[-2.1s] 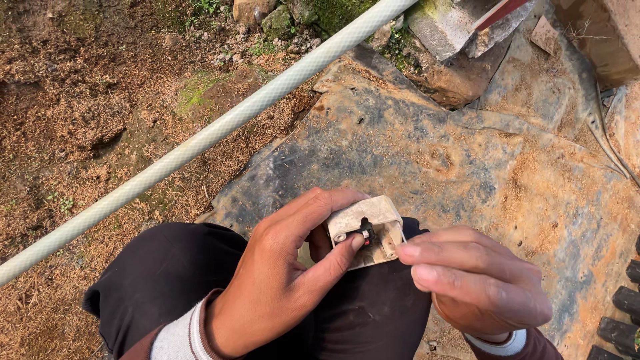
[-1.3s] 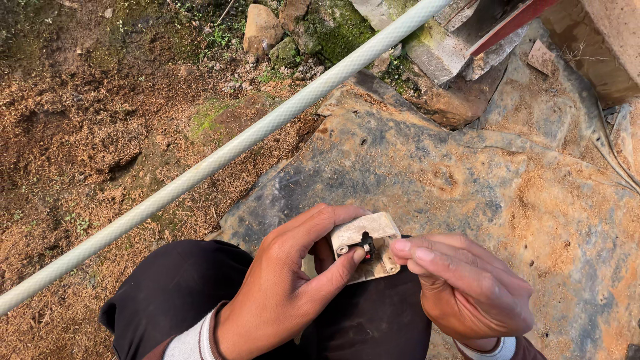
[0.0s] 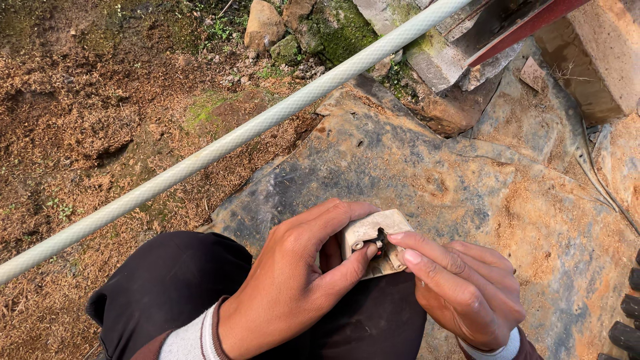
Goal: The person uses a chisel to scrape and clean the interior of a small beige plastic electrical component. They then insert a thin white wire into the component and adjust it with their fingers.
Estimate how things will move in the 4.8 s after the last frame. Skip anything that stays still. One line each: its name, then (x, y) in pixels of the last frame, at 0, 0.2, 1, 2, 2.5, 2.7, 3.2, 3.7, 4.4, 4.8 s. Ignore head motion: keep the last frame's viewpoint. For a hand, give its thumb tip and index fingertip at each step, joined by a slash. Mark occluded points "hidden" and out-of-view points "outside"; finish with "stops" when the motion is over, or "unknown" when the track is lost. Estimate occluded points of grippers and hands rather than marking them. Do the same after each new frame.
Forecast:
beige plastic switch housing: (378, 243) (378, 242) (360, 237) (366, 239) (370, 239) (371, 238) stops
thin white wire: hidden hidden (392, 235) hidden hidden hidden (393, 245) (390, 244) (392, 251) (396, 254)
left hand: (371, 255)/(380, 213) (370, 254)/(380, 214) (357, 244)/(362, 208) (359, 251)/(363, 210) (360, 252)/(365, 208) (362, 252)/(366, 207) (363, 252)/(363, 206) stops
right hand: (399, 247)/(416, 246) (406, 251)/(421, 250) (404, 247)/(418, 238) (399, 257)/(413, 254) (402, 255)/(413, 260) (405, 255)/(407, 261) (398, 242)/(414, 247) (400, 240)/(416, 243) (395, 252)/(403, 245) (394, 244)/(400, 240)

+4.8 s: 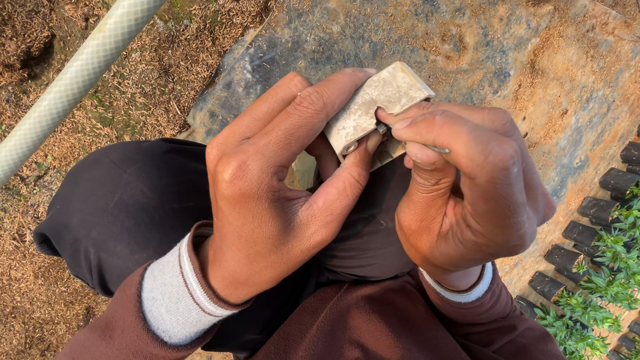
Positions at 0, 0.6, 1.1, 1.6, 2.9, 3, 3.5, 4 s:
beige plastic switch housing: (378, 115) (381, 116) (361, 128) (368, 129) (342, 95) (342, 94) (340, 84) (339, 81)
thin white wire: (420, 143) (423, 142) (490, 184) (446, 167) (428, 150) (431, 148) (448, 147) hidden
left hand: (367, 141)/(360, 73) (366, 138)/(360, 77) (360, 141)/(354, 72) (356, 152)/(357, 79) (329, 106)/(317, 48) (329, 106)/(316, 45) (327, 98)/(313, 32) (329, 96)/(311, 27)
right hand: (419, 128)/(427, 119) (407, 128)/(418, 124) (527, 196)/(537, 164) (477, 163)/(496, 145) (427, 138)/(478, 144) (430, 139)/(477, 140) (454, 133)/(510, 135) (376, 87)/(389, 71)

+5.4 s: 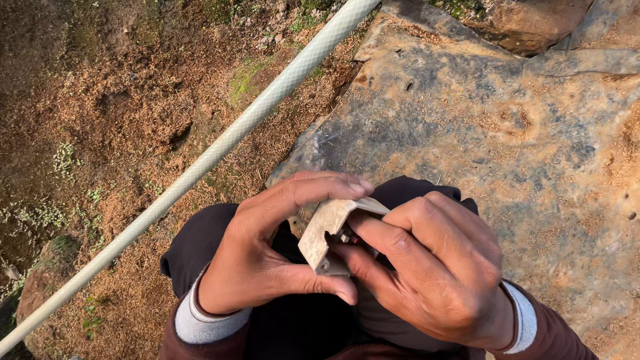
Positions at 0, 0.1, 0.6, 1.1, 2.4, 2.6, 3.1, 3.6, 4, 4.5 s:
beige plastic switch housing: (338, 233) (342, 231) (344, 230) (343, 233) (364, 201) (364, 201) (361, 197) (340, 198) (311, 210) (317, 216)
left hand: (354, 300)/(356, 189) (359, 296)/(358, 187) (360, 296)/(358, 197) (361, 295)/(358, 200) (363, 255)/(342, 150) (366, 256)/(347, 148) (362, 242)/(352, 156) (358, 224)/(344, 151) (315, 236)/(311, 161) (325, 243)/(314, 170)
right hand: (345, 246)/(360, 222) (346, 244)/(362, 219) (357, 236)/(367, 221) (349, 242)/(369, 231) (362, 217)/(385, 198) (361, 217)/(384, 198) (361, 214)/(379, 189) (371, 217)/(366, 200) (388, 216)/(392, 197) (387, 216)/(391, 200)

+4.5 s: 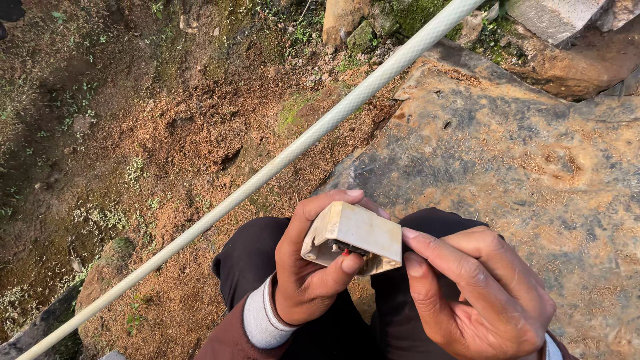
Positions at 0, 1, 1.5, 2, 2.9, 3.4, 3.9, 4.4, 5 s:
beige plastic switch housing: (353, 238) (357, 229) (361, 224) (363, 214) (298, 190) (300, 176) (371, 192) (375, 226) (391, 237)
metal T-handled screwdriver tool: hidden hidden hidden hidden hidden (466, 299) (519, 283) (636, 248) (536, 298)
left hand: (358, 262)/(353, 197) (362, 244)/(363, 197) (367, 238)/(364, 200) (373, 233)/(355, 176) (330, 190)/(299, 152) (308, 163)/(298, 139) (374, 209)/(359, 161) (388, 256)/(376, 196) (404, 284)/(376, 201)
right hand: (416, 245)/(420, 231) (411, 234)/(421, 220) (414, 228)/(423, 213) (480, 210)/(479, 192) (470, 252)/(488, 234) (434, 316)/(450, 302) (474, 252)/(479, 245) outside (598, 336)/(620, 304)

